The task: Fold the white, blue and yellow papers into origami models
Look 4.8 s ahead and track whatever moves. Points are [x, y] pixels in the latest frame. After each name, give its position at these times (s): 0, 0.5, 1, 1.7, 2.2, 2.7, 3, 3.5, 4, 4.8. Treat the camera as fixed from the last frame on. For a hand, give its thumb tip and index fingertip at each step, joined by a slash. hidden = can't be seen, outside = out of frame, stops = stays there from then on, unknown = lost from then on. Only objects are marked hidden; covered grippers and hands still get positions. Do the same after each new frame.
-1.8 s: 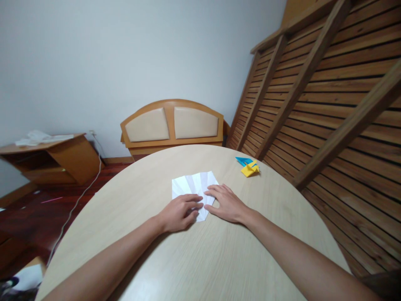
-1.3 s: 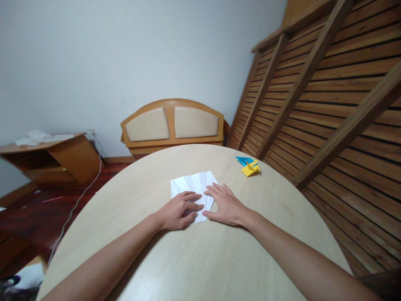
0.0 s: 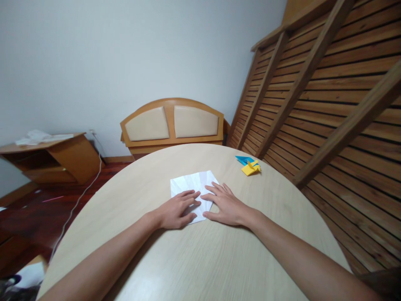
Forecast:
left hand: [194, 217]/[202, 205] [195, 217]/[203, 206] [195, 217]/[203, 206] [198, 221]/[205, 206] [198, 222]/[205, 204] [194, 237]/[203, 207] [196, 233]/[202, 207] [194, 223]/[200, 206] [192, 199]/[189, 202] [197, 216]/[203, 200]
right hand: [204, 215]/[200, 198] [209, 220]/[203, 202] [210, 204]/[213, 191] [206, 215]/[201, 197] [209, 210]/[201, 201] [212, 207]/[204, 207] [213, 221]/[206, 214] [211, 212]/[207, 213] [211, 207]/[202, 197] [212, 210]/[206, 211]

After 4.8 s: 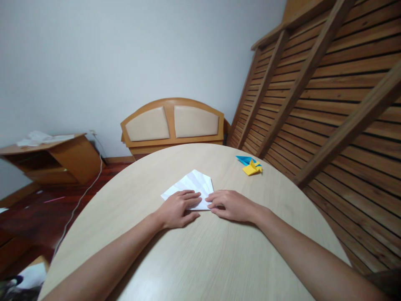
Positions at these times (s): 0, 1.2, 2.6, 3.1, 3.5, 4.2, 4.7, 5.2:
white creased origami paper: [192, 191] [190, 192] [190, 193] [188, 191] [194, 188] [198, 186] [203, 189] [204, 189]
left hand: [198, 216]/[204, 201] [195, 205]/[194, 203] [194, 206]/[201, 203] [194, 207]/[198, 207] [196, 209]/[201, 207] [190, 197]/[190, 187] [197, 207]/[196, 189] [200, 212]/[203, 195]
right hand: [213, 210]/[207, 211] [210, 204]/[205, 204] [223, 205]/[210, 208] [215, 210]/[209, 211] [214, 216]/[208, 213] [210, 224]/[202, 214] [208, 225]/[198, 214] [211, 215]/[200, 213]

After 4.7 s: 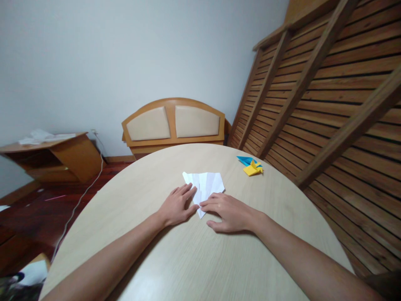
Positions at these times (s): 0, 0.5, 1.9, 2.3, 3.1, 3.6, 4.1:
left hand: [198, 206]/[197, 188] [201, 211]/[204, 195] [201, 219]/[210, 203] [203, 222]/[210, 208] [202, 221]/[208, 207] [201, 222]/[207, 203] [201, 222]/[208, 203]
right hand: [209, 224]/[199, 213] [212, 214]/[201, 212] [219, 200]/[214, 205] [212, 198]/[206, 191] [210, 201]/[208, 195] [208, 207]/[207, 195] [208, 206]/[202, 192]

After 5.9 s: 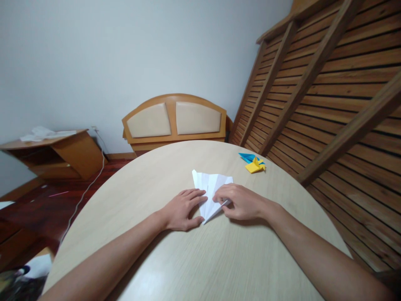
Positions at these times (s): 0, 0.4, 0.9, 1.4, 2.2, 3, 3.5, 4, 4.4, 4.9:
right hand: [226, 209]/[219, 208] [223, 220]/[215, 217] [225, 225]/[215, 222] [235, 215]/[226, 217] [215, 198]/[210, 190] [213, 194]/[209, 196] [212, 193]/[209, 194] [214, 194]/[210, 194] [207, 207]/[210, 196] [203, 217]/[206, 192]

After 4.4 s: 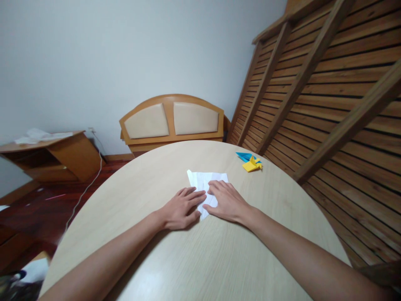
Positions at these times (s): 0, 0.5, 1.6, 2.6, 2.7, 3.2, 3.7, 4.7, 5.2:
white creased origami paper: [207, 190] [207, 190] [207, 190] [207, 188] [205, 189] [202, 187] [199, 186] stops
left hand: [200, 216]/[208, 197] [200, 214]/[209, 196] [205, 212]/[210, 199] [202, 212]/[208, 198] [201, 212]/[207, 198] [196, 212]/[202, 198] [195, 211]/[201, 197] [194, 210]/[198, 200] [194, 211]/[198, 201]
right hand: [204, 206]/[207, 195] [200, 216]/[204, 192] [216, 203]/[209, 189] [228, 190]/[220, 177] [223, 197]/[209, 187] [210, 200]/[205, 202] [205, 195]/[203, 194] [201, 191]/[199, 189] [203, 186]/[200, 187]

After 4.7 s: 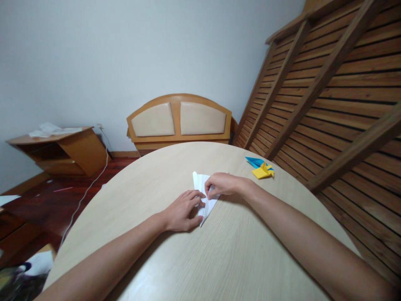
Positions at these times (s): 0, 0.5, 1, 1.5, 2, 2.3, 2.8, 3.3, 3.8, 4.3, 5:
right hand: [209, 198]/[207, 196] [211, 193]/[207, 194] [210, 192]/[205, 190] [209, 191]/[207, 184] [211, 195]/[212, 191] [208, 215]/[210, 192] [206, 218]/[203, 201] [204, 224]/[202, 225] [201, 223]/[197, 224] [200, 220]/[201, 220] [210, 239]/[206, 231]

